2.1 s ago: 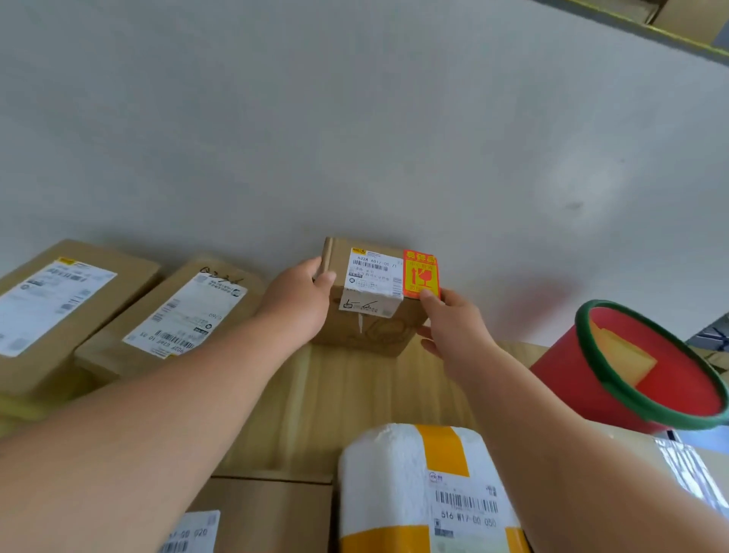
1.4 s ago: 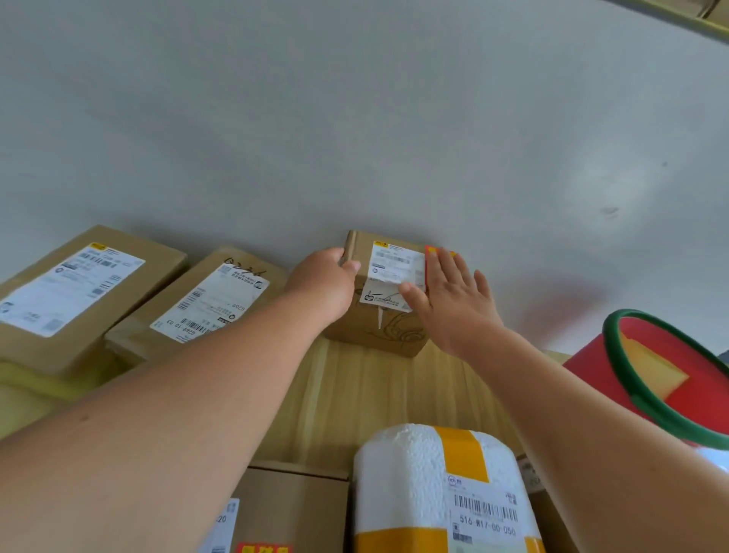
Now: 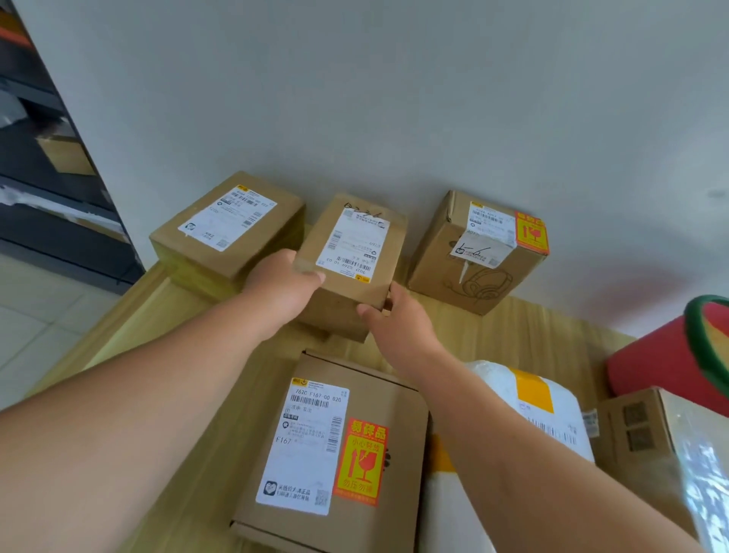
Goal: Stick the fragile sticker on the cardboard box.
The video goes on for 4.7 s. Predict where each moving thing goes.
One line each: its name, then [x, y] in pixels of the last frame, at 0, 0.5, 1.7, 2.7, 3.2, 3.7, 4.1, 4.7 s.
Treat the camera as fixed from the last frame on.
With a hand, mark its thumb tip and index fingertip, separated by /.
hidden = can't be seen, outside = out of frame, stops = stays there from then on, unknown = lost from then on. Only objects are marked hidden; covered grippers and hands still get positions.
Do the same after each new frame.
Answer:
small cardboard box with handwriting: [350, 262] [403, 373] outside outside stops
left hand: [321, 268]/[314, 264] [377, 378]/[297, 290] outside outside outside outside unknown
right hand: [360, 302]/[366, 288] [451, 477]/[433, 472] outside outside outside outside unknown

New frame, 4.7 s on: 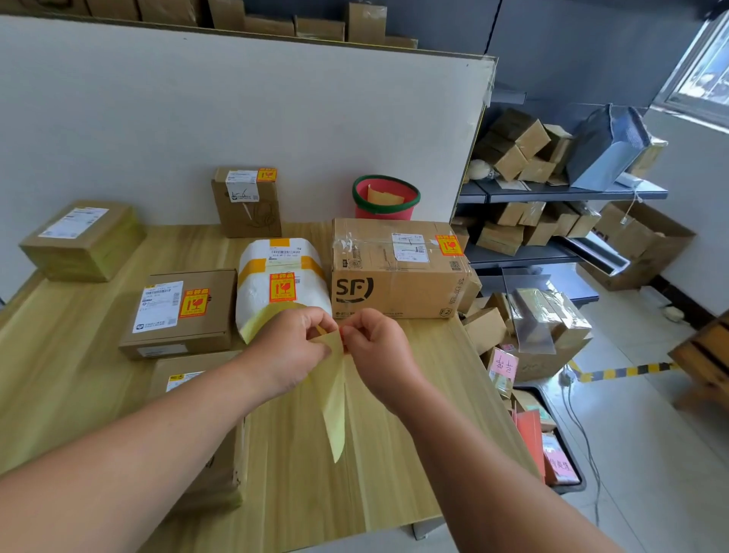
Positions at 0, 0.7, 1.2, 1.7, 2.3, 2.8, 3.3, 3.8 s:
yellow sticker backing sheet: [323, 382] [334, 391] [331, 395] [334, 368] [319, 404] stops
red and yellow fragile sticker: hidden hidden hidden [405, 342] [281, 333] [202, 372] [208, 395] [146, 454]
red and yellow fragile sticker: hidden hidden hidden [319, 335] [328, 391] stops
left hand: [328, 349]/[340, 339] [340, 352]/[351, 341] [343, 351]/[350, 343] [283, 351]/[279, 347] [279, 335]/[273, 338] [183, 360]/[180, 362] [141, 418]/[139, 397] [98, 479]/[112, 455]
right hand: [345, 329]/[340, 336] [351, 333]/[346, 342] [352, 336]/[349, 342] [425, 335]/[417, 334] [274, 332]/[269, 339] [212, 362]/[214, 368] [221, 393]/[220, 396] [170, 443]/[163, 448]

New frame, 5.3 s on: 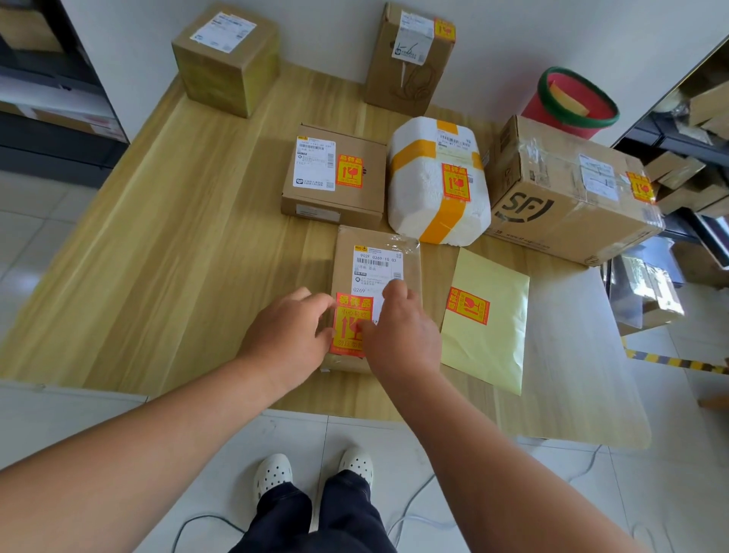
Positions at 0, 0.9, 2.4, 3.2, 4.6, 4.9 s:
small cardboard box with handwriting: [374, 291] [374, 291] [349, 13] [342, 70] [340, 81] [340, 81]
red and yellow fragile sticker: [352, 325] [356, 322] [323, 15] [326, 62] [326, 69] [326, 69]
left hand: [333, 325]/[339, 301] [351, 340]/[351, 290] [323, 27]/[326, 18] [322, 65]/[321, 54] [186, 32]/[155, 23] [187, 37]/[179, 49]
right hand: [365, 316]/[384, 301] [357, 350]/[364, 313] [357, 60]/[389, 22] [346, 84]/[359, 74] [232, 68]/[251, 69] [236, 67]/[244, 73]

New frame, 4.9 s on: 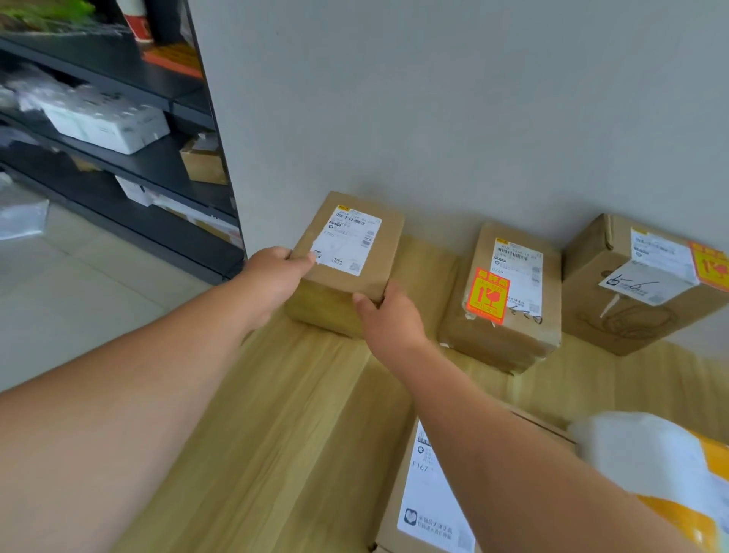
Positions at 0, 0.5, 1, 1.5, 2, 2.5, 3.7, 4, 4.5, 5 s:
cardboard box with yellow-taped sides: [344, 260] [233, 426] outside outside outside stops
left hand: [310, 248]/[300, 252] [120, 539]/[121, 488] outside outside unknown
right hand: [360, 291]/[370, 293] outside/[266, 532] unknown

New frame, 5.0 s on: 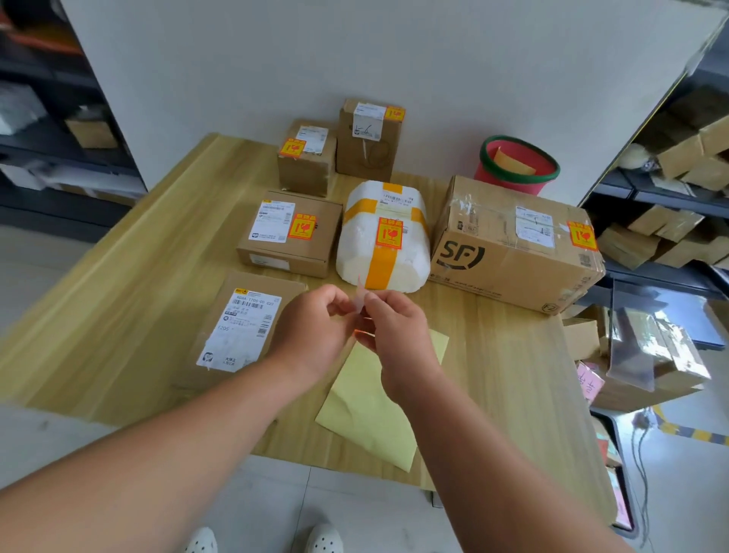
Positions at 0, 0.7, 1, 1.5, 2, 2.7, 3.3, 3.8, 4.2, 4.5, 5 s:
cardboard box with yellow-taped sides: [243, 333] [243, 333] [243, 333] [243, 333] [243, 333] [243, 333] [243, 333] [248, 333] [162, 285] [142, 198] [215, 124]
red and yellow fragile sticker: [360, 303] [227, 322] [195, 328] [203, 354] [204, 358] [198, 359] [207, 354] [209, 355] [119, 301] [104, 213] [190, 129]
left hand: [364, 309]/[356, 313] [205, 311]/[203, 313] [178, 321]/[173, 318] [187, 346]/[182, 345] [194, 348]/[186, 342] [187, 345]/[185, 334] [195, 374]/[208, 329] [198, 376]/[207, 354] [105, 325]/[120, 303] [97, 230]/[108, 208] [193, 139]/[195, 125]
right hand: [367, 298]/[352, 304] [249, 317]/[246, 323] [218, 331]/[210, 335] [224, 351]/[216, 356] [225, 354]/[213, 359] [218, 348]/[221, 344] [200, 377]/[221, 341] [230, 372]/[285, 363] [136, 334]/[195, 314] [138, 241]/[174, 223] [223, 150]/[239, 141]

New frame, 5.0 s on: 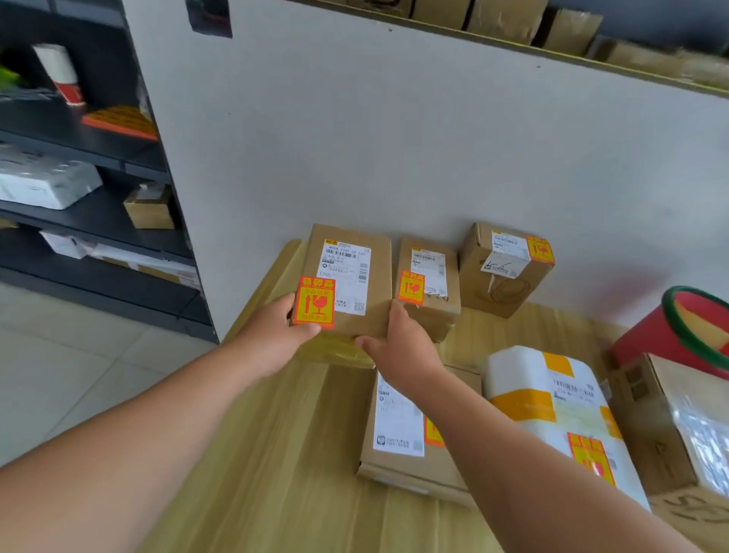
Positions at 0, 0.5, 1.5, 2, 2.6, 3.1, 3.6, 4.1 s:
cardboard box with yellow-taped sides: [344, 290] [360, 287] [363, 265] stops
red and yellow fragile sticker: [314, 302] [338, 293] [342, 267] stops
flat cardboard mailer box: [416, 433] [416, 433] [417, 423] [358, 405] [342, 355] [329, 355] stops
white foam box with orange tape: [560, 422] [560, 422] [560, 422] [560, 422] [560, 422] [542, 412] [524, 362] [574, 372]
left hand: [320, 321]/[326, 303] [351, 317]/[335, 271] [389, 404]/[372, 375] [326, 468]/[310, 369] [378, 414]/[357, 338] [540, 501]/[509, 395] [494, 403]/[490, 350] [669, 438]/[635, 372]
right hand: [359, 335]/[377, 318] [399, 311]/[420, 279] [421, 401]/[454, 376] [352, 441]/[406, 391] [429, 410]/[462, 368] [540, 482]/[572, 418] [512, 416]/[533, 364] outside

